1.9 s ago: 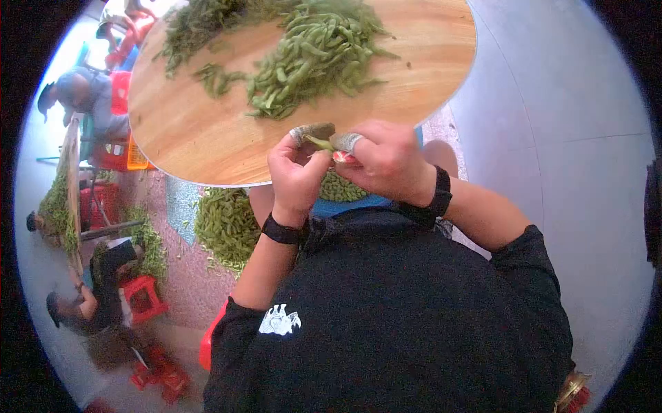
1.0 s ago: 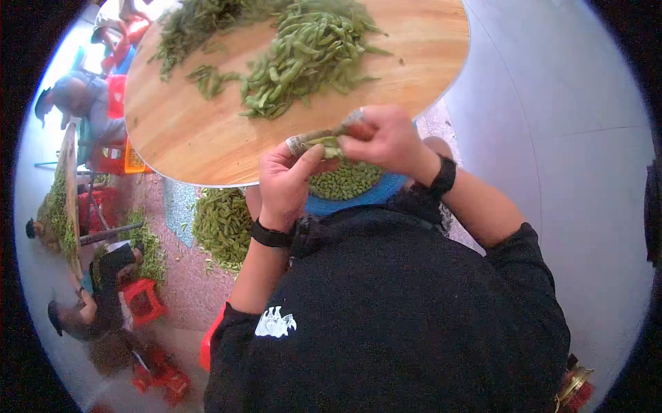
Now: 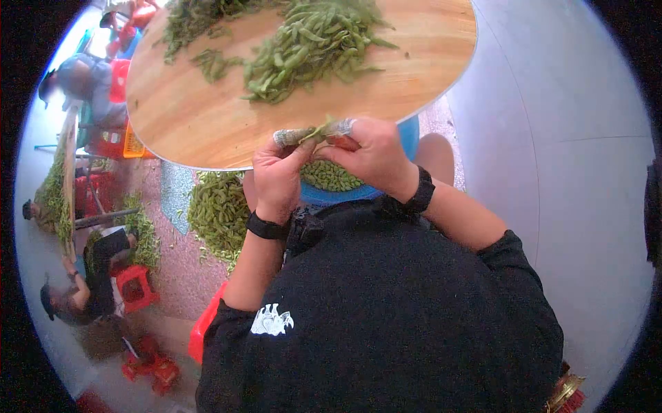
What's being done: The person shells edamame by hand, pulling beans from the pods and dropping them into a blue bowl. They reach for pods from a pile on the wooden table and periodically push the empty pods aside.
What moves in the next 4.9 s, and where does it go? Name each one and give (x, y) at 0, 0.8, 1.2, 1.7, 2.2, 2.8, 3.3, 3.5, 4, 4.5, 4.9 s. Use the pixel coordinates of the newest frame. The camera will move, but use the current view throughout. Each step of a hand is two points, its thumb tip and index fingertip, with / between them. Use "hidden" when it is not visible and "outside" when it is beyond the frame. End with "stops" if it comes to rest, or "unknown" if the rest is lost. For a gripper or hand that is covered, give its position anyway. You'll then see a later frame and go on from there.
small red-handled blade: (343, 142) (372, 147) (350, 132) (354, 143) (350, 132) (352, 147) (367, 147) (391, 87) (375, 102) (353, 124) (354, 129)
green edamame pod: (319, 131) (309, 137) (315, 151) (326, 153) (332, 162) (321, 155) (285, 174) hidden hidden hidden hidden
green edamame pod: hidden hidden hidden hidden hidden hidden hidden (370, 68) (321, 128) (312, 120) (311, 118)
left hand: (308, 143)/(309, 130) (281, 144)/(287, 133) (309, 156)/(314, 138) (314, 149)/(322, 152) (327, 161)/(331, 160) (323, 160)/(325, 156) (278, 179)/(281, 167) (211, 209)/(202, 198) (302, 129)/(319, 129) (304, 116)/(314, 110) (299, 114)/(309, 113)
right hand: (322, 153)/(336, 140) (350, 157)/(361, 147) (336, 147)/(335, 133) (338, 150)/(334, 131) (330, 144)/(342, 150) (335, 162)/(349, 149) (361, 159)/(359, 149) (380, 92)/(389, 89) (340, 112)/(328, 103) (328, 135)/(335, 117) (343, 130)/(340, 121)

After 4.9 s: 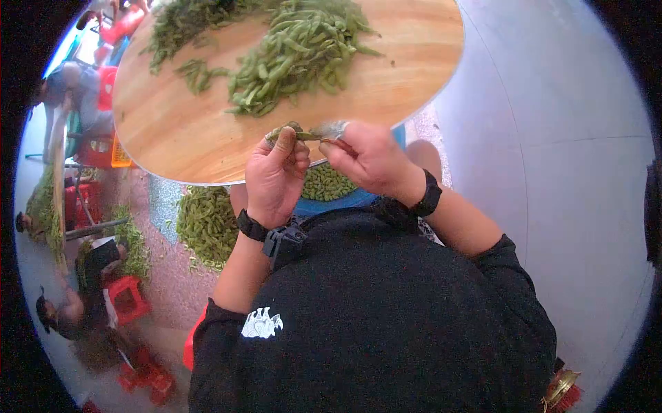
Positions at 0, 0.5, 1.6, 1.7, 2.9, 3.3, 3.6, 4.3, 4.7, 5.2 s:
small red-handled blade: (339, 146) (341, 147) (342, 146) (343, 145) (358, 132) (348, 132) (348, 168) (339, 180) (350, 167) (348, 146)
green edamame pod: (296, 135) (300, 139) (299, 138) (303, 141) (319, 168) (324, 165) (317, 169) (316, 184) (292, 191) hidden
left hand: (283, 131)/(294, 129) (295, 136)/(299, 132) (300, 144)/(307, 137) (298, 144)/(306, 142) (298, 187)/(300, 188) (312, 177)/(321, 157) (318, 176)/(321, 185) (313, 187)/(314, 198) (287, 199)/(293, 199) (183, 193)/(163, 184)
right hand: (327, 147)/(325, 137) (326, 149)/(336, 146) (333, 154)/(334, 151) (327, 158)/(328, 150) (346, 148)/(347, 147) (335, 148)/(342, 149) (330, 171)/(331, 155) (328, 187)/(324, 174) (342, 181)/(350, 173) (363, 41)/(367, 38)

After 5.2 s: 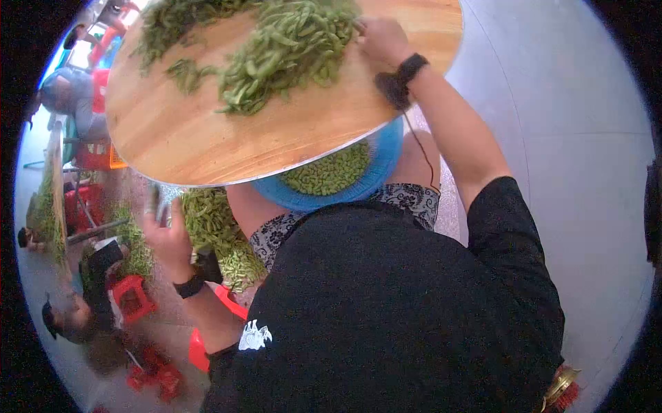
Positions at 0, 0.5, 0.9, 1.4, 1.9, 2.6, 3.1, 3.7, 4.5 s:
small red-handled blade: (341, 145) (337, 119) (332, 138) (331, 141) (331, 143) hidden hidden (343, 88) (331, 139)
green edamame pod: hidden (294, 130) (284, 136) (302, 149) (282, 139) (308, 150) (249, 158) hidden hidden
green edamame pod: hidden hidden hidden hidden hidden hidden hidden (308, 104) (290, 134)
left hand: (175, 198)/(155, 191) (287, 136)/(293, 121) (283, 138)/(285, 128) (294, 150)/(295, 139) (279, 141)/(278, 130) (299, 157)/(295, 149) (241, 155)/(245, 144) (285, 134)/(294, 130) (284, 133)/(286, 127)
right hand: (356, 32)/(361, 28) (321, 120)/(317, 113) (320, 144)/(331, 141) (318, 142)/(322, 154) (317, 148)/(336, 145) (316, 149)/(318, 163) (332, 158)/(343, 149) (323, 101)/(338, 99) (315, 137)/(320, 136)

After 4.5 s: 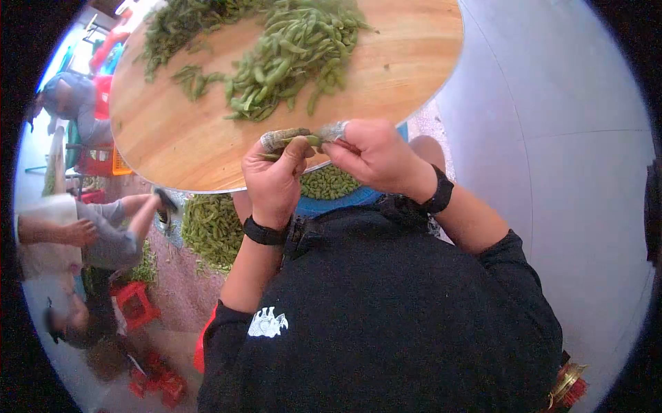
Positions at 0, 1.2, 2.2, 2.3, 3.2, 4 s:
small red-handled blade: (344, 146) (338, 160) (350, 135) (350, 142) (346, 143) hidden
green edamame pod: (304, 140) (305, 159) (308, 136) (310, 136) (304, 143) (299, 143)
left hand: (298, 140)/(300, 134) (309, 159)/(309, 153) (291, 134)/(300, 126) (290, 135)/(300, 128) (299, 142)/(305, 132) (294, 146)/(300, 147)
right hand: (329, 143)/(333, 142) (326, 171)/(342, 162) (333, 141)/(334, 147) (338, 146)/(341, 147) (334, 147)/(340, 145) (319, 136)/(325, 151)

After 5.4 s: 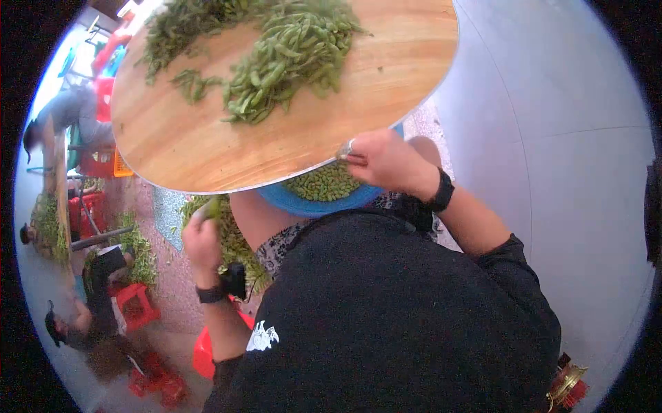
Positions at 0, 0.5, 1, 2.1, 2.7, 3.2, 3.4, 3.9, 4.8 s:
small red-handled blade: (355, 160) (341, 101) (352, 147) (353, 145) (355, 143) (347, 146) (342, 159) (348, 160) (356, 161)
green edamame pod: hidden (314, 102) (301, 138) (311, 134) (314, 152) (329, 170) (317, 165) (335, 176) (335, 186)
left hand: (208, 218)/(211, 201) (238, 190)/(239, 177) (292, 137)/(303, 130) (315, 137)/(316, 128) (325, 159)/(324, 160) (323, 183)/(329, 181) (321, 174)/(323, 173) (332, 189)/(322, 188) (336, 196)/(335, 199)
right hand: (351, 165)/(359, 160) (330, 110)/(333, 111) (337, 150)/(335, 148) (339, 144)/(351, 144) (338, 152)/(347, 145) (339, 161)/(348, 166) (337, 169)/(347, 162) (348, 172)/(356, 168) (352, 167)/(363, 164)

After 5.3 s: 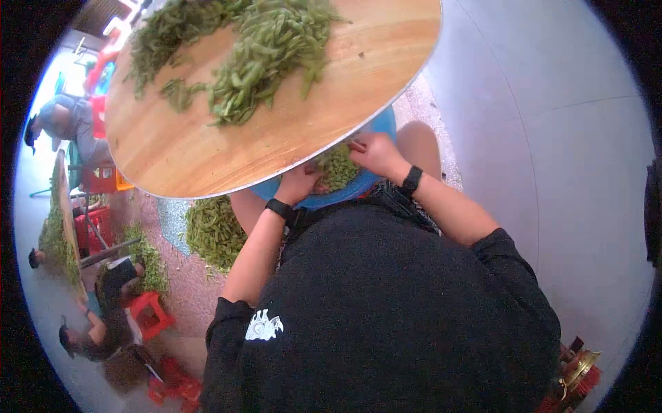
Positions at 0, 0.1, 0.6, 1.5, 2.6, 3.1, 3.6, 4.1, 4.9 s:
small red-handled blade: (357, 147) (358, 152) hidden hidden (330, 107) (319, 136) (325, 139) hidden hidden
green edamame pod: hidden hidden hidden hidden (298, 145) (281, 132) (286, 128) (301, 144) (310, 143)
green edamame pod: hidden hidden hidden hidden hidden (254, 146) (244, 150) (253, 163) (279, 154)
left hand: (322, 172)/(322, 172) (321, 170)/(324, 169) (308, 176)/(308, 167) (314, 176)/(315, 165) (293, 133)/(308, 137) (279, 129)/(287, 121) (263, 128)/(277, 121) (282, 140)/(283, 128) (311, 149)/(317, 153)
right hand: (352, 153)/(360, 151) (356, 156)/(364, 156) (290, 197)/(295, 184) (346, 162)/(354, 154) (314, 134)/(325, 124) (304, 142)/(318, 134) (313, 140)/(323, 141) (317, 134)/(319, 152) (330, 143)/(335, 153)

